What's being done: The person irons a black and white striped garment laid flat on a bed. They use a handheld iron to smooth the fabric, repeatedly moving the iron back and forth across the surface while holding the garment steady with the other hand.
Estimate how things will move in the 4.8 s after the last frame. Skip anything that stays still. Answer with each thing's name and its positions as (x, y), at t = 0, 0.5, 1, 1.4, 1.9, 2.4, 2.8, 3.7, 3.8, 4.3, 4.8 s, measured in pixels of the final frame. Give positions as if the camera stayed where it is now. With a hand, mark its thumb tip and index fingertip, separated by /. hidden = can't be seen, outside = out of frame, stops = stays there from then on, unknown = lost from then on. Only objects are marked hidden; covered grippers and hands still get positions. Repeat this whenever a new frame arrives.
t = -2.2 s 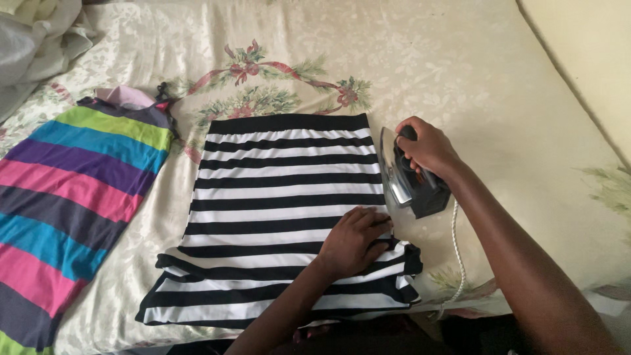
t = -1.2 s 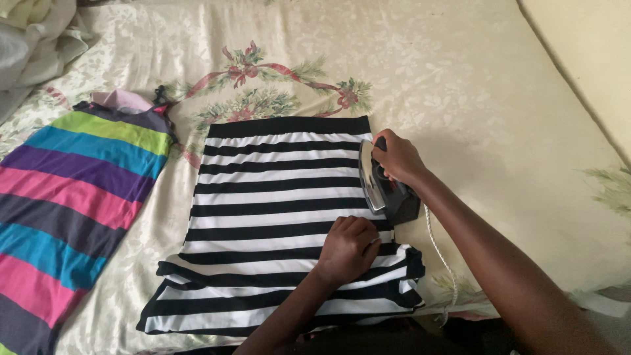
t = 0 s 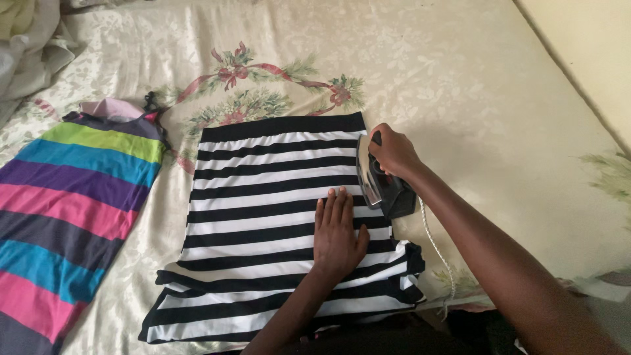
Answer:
black and chrome clothes iron: (385, 180) (382, 180) (381, 185) (381, 191) (382, 193) (375, 196) (377, 195) (354, 185) (355, 186) (344, 184) (339, 184)
left hand: (364, 226)/(346, 195) (363, 227)/(345, 196) (360, 228)/(337, 192) (360, 230)/(332, 192) (320, 209)/(293, 179) (306, 194)/(279, 167) (302, 198)/(266, 168) (304, 203)/(268, 169) (304, 202)/(267, 168) (304, 203)/(266, 168) (270, 189)/(259, 178)
right hand: (371, 144)/(376, 139) (369, 142)/(372, 140) (365, 148)/(375, 147) (360, 155)/(367, 152) (359, 168)/(364, 161) (348, 178)/(350, 168) (354, 187)/(351, 173) (337, 186)/(343, 165) (339, 186)/(344, 165) (327, 191)/(329, 167) (321, 188)/(325, 171)

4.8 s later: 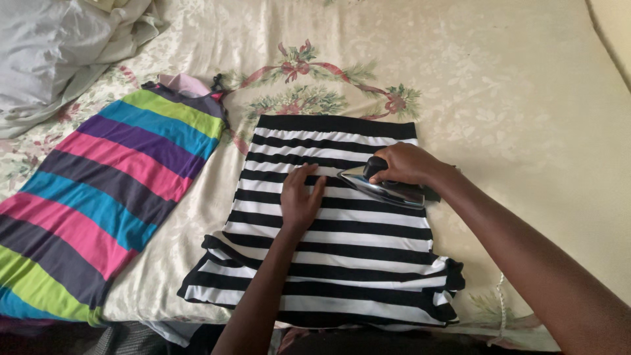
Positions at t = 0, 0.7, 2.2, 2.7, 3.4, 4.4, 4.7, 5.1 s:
black and chrome clothes iron: (390, 183) (384, 186) (350, 188) (326, 189) (312, 192) (275, 184) (272, 185) (266, 187)
black and white striped garment: (328, 221) (327, 223) (325, 228) (326, 232) (327, 232) (323, 232) stops
left hand: (324, 177)/(314, 165) (248, 162)/(243, 168) (239, 159)/(244, 171) (236, 161)/(241, 169) (232, 165)/(238, 173) (235, 177)/(230, 178) (230, 189)/(222, 188) (226, 191)/(223, 190)
right hand: (373, 184)/(378, 169) (366, 186)/(372, 176) (332, 189)/(345, 179) (307, 188)/(319, 174) (292, 189)/(307, 177) (252, 179)/(269, 168) (251, 184)/(269, 171) (242, 184)/(256, 173)

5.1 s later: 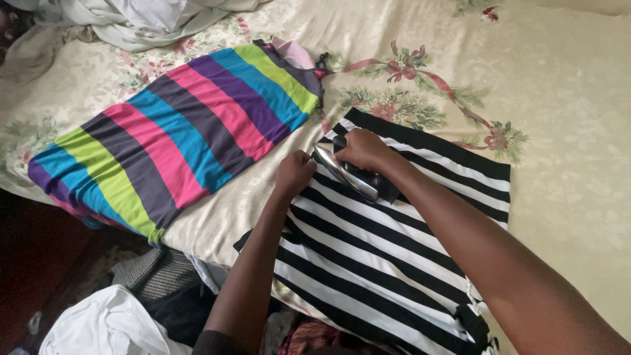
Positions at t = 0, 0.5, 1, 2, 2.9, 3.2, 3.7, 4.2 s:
black and chrome clothes iron: (355, 171) (348, 172) (349, 177) (377, 193) (410, 189) (432, 198) (444, 200) (497, 221)
black and white striped garment: (389, 236) (391, 237) (390, 236) (390, 232) (398, 226) stops
left hand: (313, 162)/(308, 160) (315, 168)/(310, 165) (314, 169)/(308, 170) (312, 167)/(308, 170) (356, 174)/(348, 148) (358, 174)/(349, 146) stops
right hand: (335, 160)/(349, 154) (328, 156)/(345, 150) (328, 160)/(344, 155) (355, 184)/(371, 175) (386, 180)/(406, 172) (411, 190)/(426, 184) (424, 194)/(441, 184) (479, 211)/(491, 203)

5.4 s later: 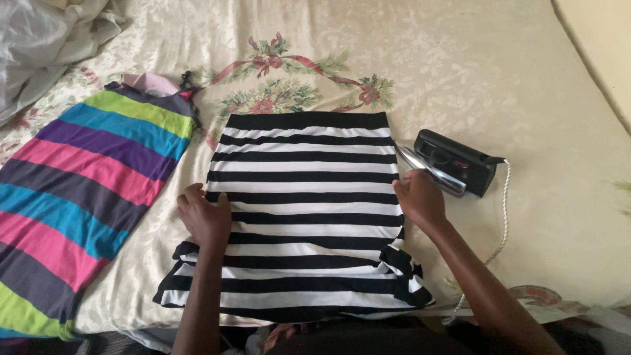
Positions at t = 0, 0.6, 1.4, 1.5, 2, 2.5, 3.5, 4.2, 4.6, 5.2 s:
black and chrome clothes iron: (452, 165) (452, 165) (452, 165) (452, 165) (452, 165) (452, 165) (459, 169) (413, 183) (412, 181) (406, 172)
black and white striped garment: (304, 215) (308, 212) (311, 228) stops
left hand: (223, 199)/(200, 187) (210, 177)/(209, 187) (212, 216)/(201, 220) (213, 218)/(200, 222) (323, 198)/(300, 168) (353, 196)/(329, 163) (410, 233)/(414, 207) (407, 236)/(401, 234) (409, 239)/(398, 239) (408, 243)/(400, 238)
right hand: (390, 183)/(404, 177) (394, 179)/(397, 182) (407, 211)/(421, 206) (404, 212)/(418, 206) (349, 197)/(369, 168) (363, 197)/(385, 168) (436, 135)/(448, 128) (393, 150)/(398, 145) (398, 148)/(400, 145) (395, 139)/(397, 139)

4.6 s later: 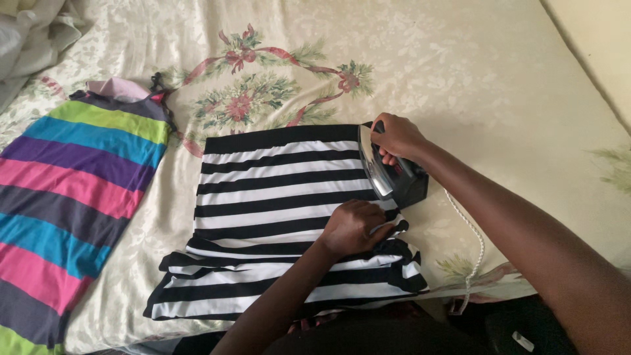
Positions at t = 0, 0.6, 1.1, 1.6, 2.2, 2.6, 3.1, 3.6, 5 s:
black and chrome clothes iron: (391, 168) (384, 160) (383, 169) (381, 171) (390, 179) (384, 174) (373, 170) (370, 162) (379, 167)
left hand: (392, 226)/(382, 227) (391, 229)/(383, 226) (377, 214)/(372, 209) (353, 191)/(325, 150) (345, 182)/(317, 149) (344, 182)/(316, 147) (342, 182)/(317, 150) (340, 180)/(318, 149) (338, 136)/(331, 130)
right hand: (374, 135)/(375, 132) (371, 127)/(372, 127) (369, 133)/(370, 132) (363, 134)/(367, 134) (367, 148)/(370, 146) (364, 138)/(367, 138) (358, 138)/(361, 136) (355, 127)/(360, 127) (355, 159)/(362, 142)

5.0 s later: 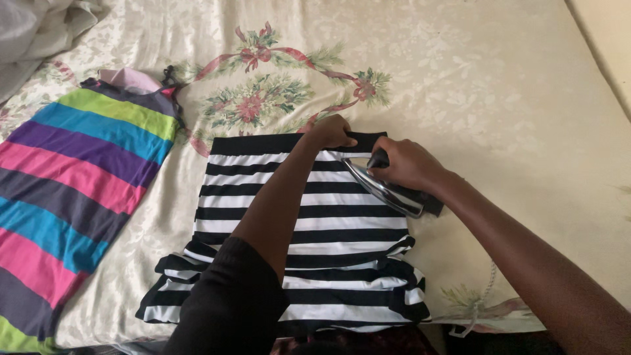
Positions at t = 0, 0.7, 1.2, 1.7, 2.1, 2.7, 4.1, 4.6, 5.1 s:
black and chrome clothes iron: (394, 185) (360, 179) (361, 179) (422, 190) (463, 180) (398, 176) (357, 183) (330, 181) (332, 182)
left hand: (352, 146)/(345, 138) (338, 144)/(342, 139) (337, 142)/(342, 137) (353, 143)/(344, 135) (426, 217)/(404, 205) (377, 209)/(374, 216) (289, 136)/(280, 141) (284, 140)/(281, 144) (284, 139)/(280, 142)
right hand: (369, 174)/(378, 157) (340, 171)/(345, 147) (341, 171)/(342, 143) (396, 174)/(401, 154) (435, 161)/(448, 140) (374, 171)/(375, 147) (334, 175)/(337, 157) (303, 175)/(307, 154) (307, 173)/(314, 151)

